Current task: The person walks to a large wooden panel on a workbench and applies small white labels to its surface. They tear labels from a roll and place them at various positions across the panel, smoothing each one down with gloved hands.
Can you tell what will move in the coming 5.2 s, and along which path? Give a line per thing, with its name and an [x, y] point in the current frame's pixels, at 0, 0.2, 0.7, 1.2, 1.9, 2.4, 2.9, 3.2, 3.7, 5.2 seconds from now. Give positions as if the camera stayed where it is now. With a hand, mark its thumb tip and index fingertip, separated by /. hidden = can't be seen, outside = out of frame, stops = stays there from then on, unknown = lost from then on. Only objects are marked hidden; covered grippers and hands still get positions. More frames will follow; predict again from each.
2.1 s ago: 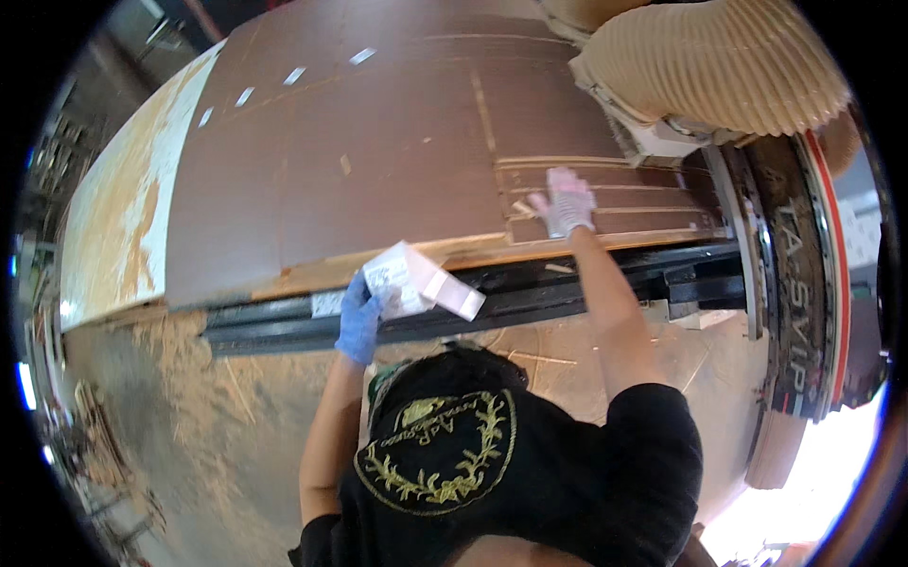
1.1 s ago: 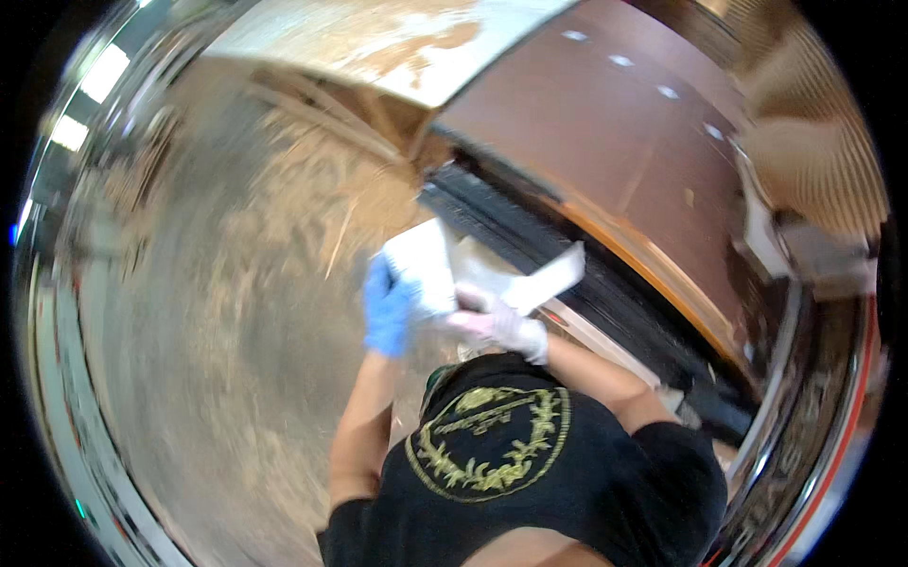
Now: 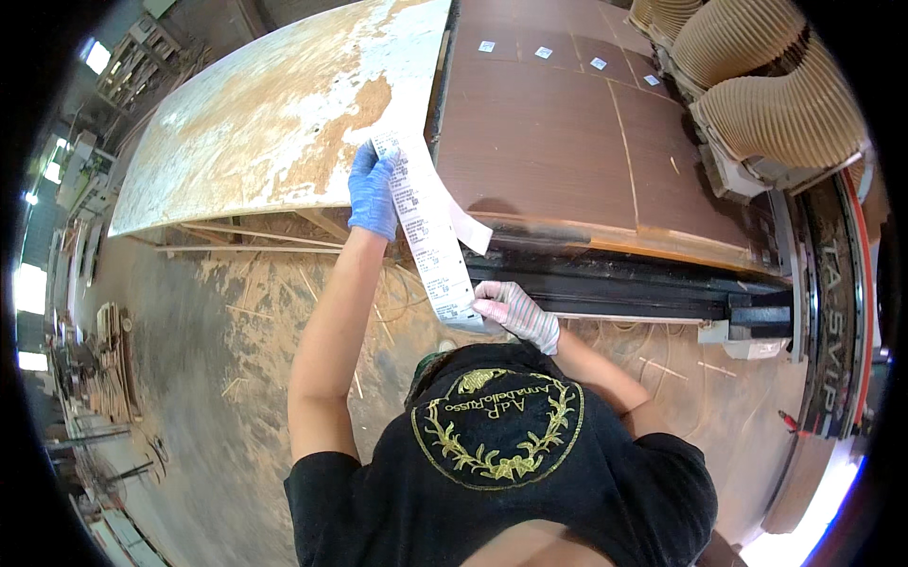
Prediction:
long white label strip: [426, 234] [416, 223] [393, 231] [395, 232] [440, 197] [452, 196] [451, 186] [445, 193] [435, 186] [521, 126]
left hand: [399, 153]/[396, 139] [387, 144]/[386, 132] [364, 126]/[364, 118] [329, 96]/[346, 86] [390, 53]/[391, 53] [458, 252]/[468, 249] [459, 250]/[460, 239] [454, 244]/[454, 236] [450, 245]/[452, 234] [537, 131]/[522, 127]
right hand: [478, 306]/[475, 309] [461, 298]/[456, 301] [435, 345]/[429, 327] [473, 357]/[473, 349] [491, 306]/[489, 303] [479, 256]/[481, 251] [488, 276]/[479, 265] [479, 295]/[474, 279] [468, 293]/[473, 264] [661, 63]/[664, 61]

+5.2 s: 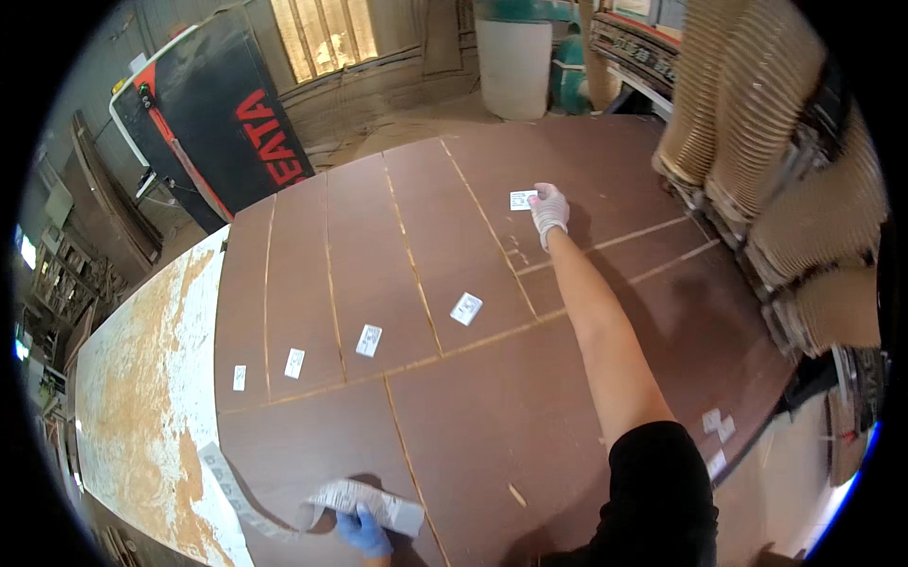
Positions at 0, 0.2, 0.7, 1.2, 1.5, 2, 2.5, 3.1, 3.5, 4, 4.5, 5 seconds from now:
long white label strip: [340, 499] [333, 499] [355, 500] [322, 516] outside outside outside outside outside outside outside outside
small white label: [522, 200] [503, 175] [502, 183] stops
left hand: [361, 502]/[346, 490] [368, 502]/[357, 492] [367, 504]/[361, 504] [351, 522]/[334, 510] outside outside outside outside outside outside outside outside
right hand: [534, 197]/[539, 185] [512, 178]/[516, 166] [486, 206]/[499, 193] [413, 524]/[401, 505] outside outside outside outside outside outside outside outside

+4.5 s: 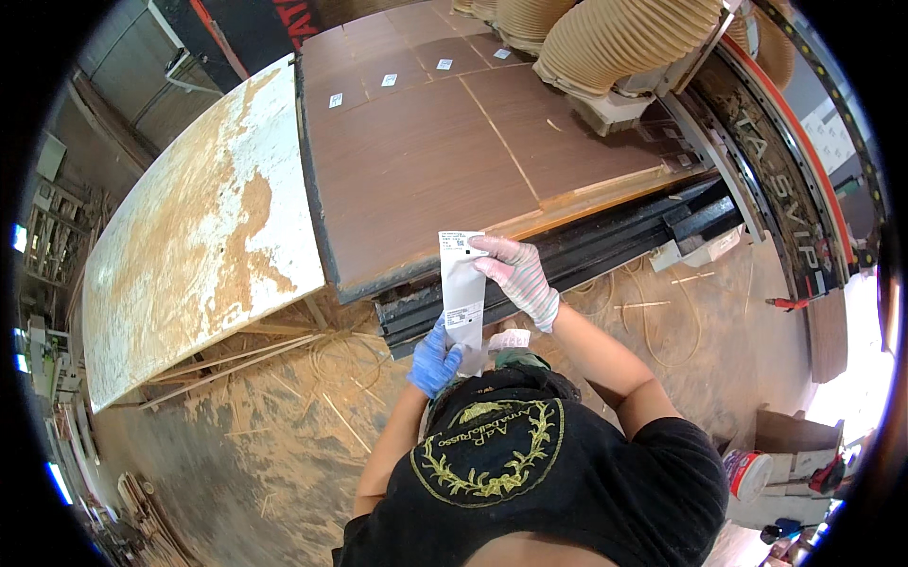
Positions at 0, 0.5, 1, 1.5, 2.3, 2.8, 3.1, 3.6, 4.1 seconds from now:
long white label strip: [463, 301] [431, 322] [432, 317] [497, 272] [509, 286] [563, 283] [626, 291] [718, 319] [729, 315]
small white label: [455, 241] [482, 170] [467, 200] stops
small white label: hidden hidden [409, 293] [498, 247] [550, 195] [572, 173] stops
left hand: [459, 347]/[447, 309] [432, 356]/[422, 328] [429, 331]/[411, 295] [491, 289]/[480, 253] [513, 294]/[490, 265] [565, 291]/[557, 263] [621, 297]/[621, 272] [727, 291]/[728, 274] [733, 267]/[733, 264]
right hand: [481, 262]/[472, 243] [480, 177]/[483, 173] [460, 264]/[457, 243] [511, 259]/[505, 251] [546, 187]/[558, 165] [594, 278]/[579, 272] [628, 328]/[620, 318] [707, 367]/[699, 360] [704, 397]/[697, 391]

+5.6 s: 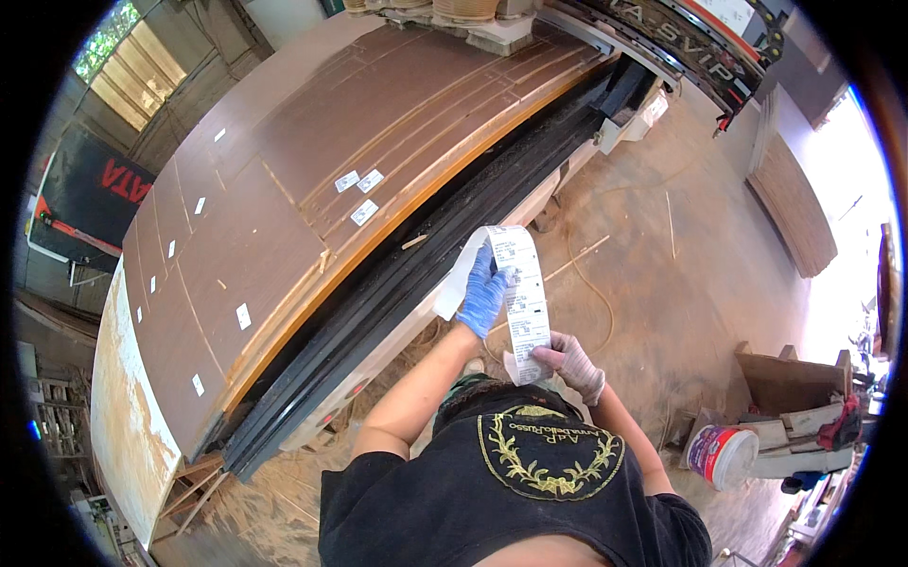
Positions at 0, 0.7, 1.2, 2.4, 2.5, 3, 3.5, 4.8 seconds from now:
long white label strip: [516, 283] [609, 253] [616, 222] [570, 85] [574, 81] [578, 89] [578, 99] [623, 65]
small white label: hidden hidden hidden hidden hidden [581, 59] [547, 22] hidden
left hand: [510, 269]/[499, 237] [596, 229]/[580, 186] [614, 236]/[589, 192] [578, 89]/[555, 73] [579, 88]/[558, 73] [582, 95]/[566, 84] [590, 104]/[566, 101] [625, 72]/[600, 61]
right hand: [537, 352]/[527, 344] [634, 314]/[621, 304] [635, 218]/[627, 191] [583, 86]/[573, 77] [585, 79]/[576, 72] [590, 53]/[582, 55] [559, 20]/[555, 21] [647, 68]/[633, 62]

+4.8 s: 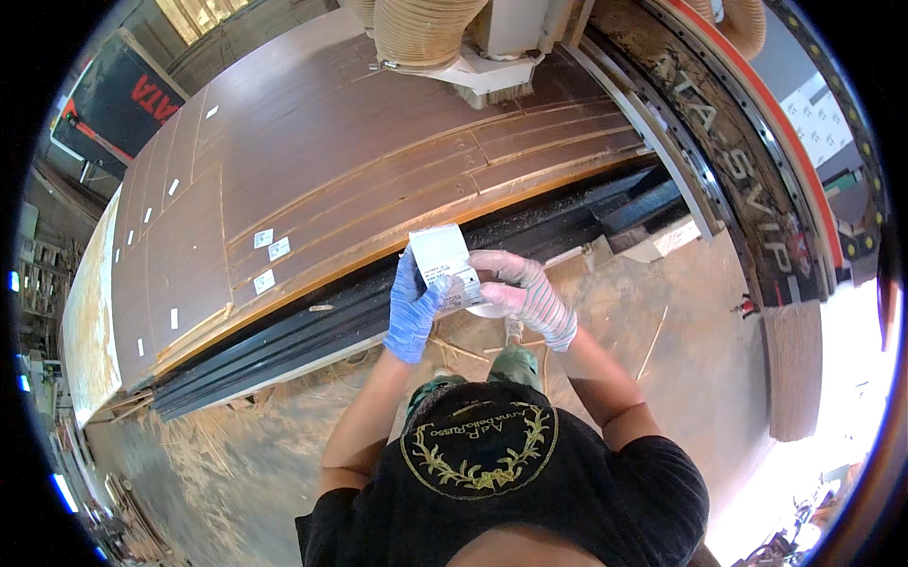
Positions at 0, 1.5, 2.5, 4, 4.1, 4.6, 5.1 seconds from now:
long white label strip: [445, 266] [429, 373] [333, 358] [423, 535] [502, 559] [586, 491] [655, 358]
small white label: [448, 272] [396, 336] [223, 254] outside outside [682, 553] [763, 368]
left hand: [448, 279]/[422, 242] [403, 347]/[403, 330] [278, 354]/[279, 357] [476, 560]/[471, 544] [501, 563]/[497, 546] [605, 467]/[609, 459] [640, 358]/[643, 333]
right hand: [485, 291]/[471, 265] [440, 355]/[429, 298] [253, 257]/[239, 234] outside outside [678, 526]/[677, 516] [748, 361]/[742, 354]

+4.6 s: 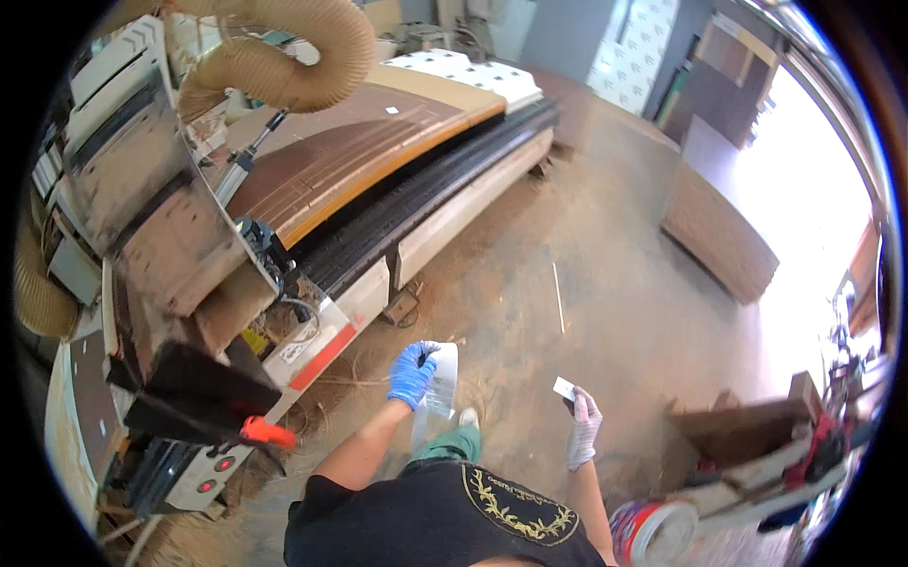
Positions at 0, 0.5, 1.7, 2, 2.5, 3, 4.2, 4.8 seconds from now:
long white label strip: [437, 386] [428, 262] [394, 227] [394, 223] [374, 211] [370, 187] [380, 183] [386, 206]
small white label: [565, 388] [533, 190] [318, 126] [318, 120] [320, 103] [324, 75] stops
left hand: [437, 356]/[436, 348] [414, 266]/[406, 250] [405, 232]/[384, 238] [405, 224]/[386, 233] [380, 212]/[362, 225] [380, 186]/[354, 200] [397, 189]/[379, 192] [410, 212]/[392, 214]
right hand: [581, 394]/[574, 388] [546, 239]/[541, 240] [319, 150]/[316, 148] [341, 126]/[336, 127] [326, 151]/[322, 144] [377, 152]/[368, 175] [398, 166]/[379, 163] [401, 187]/[388, 189]

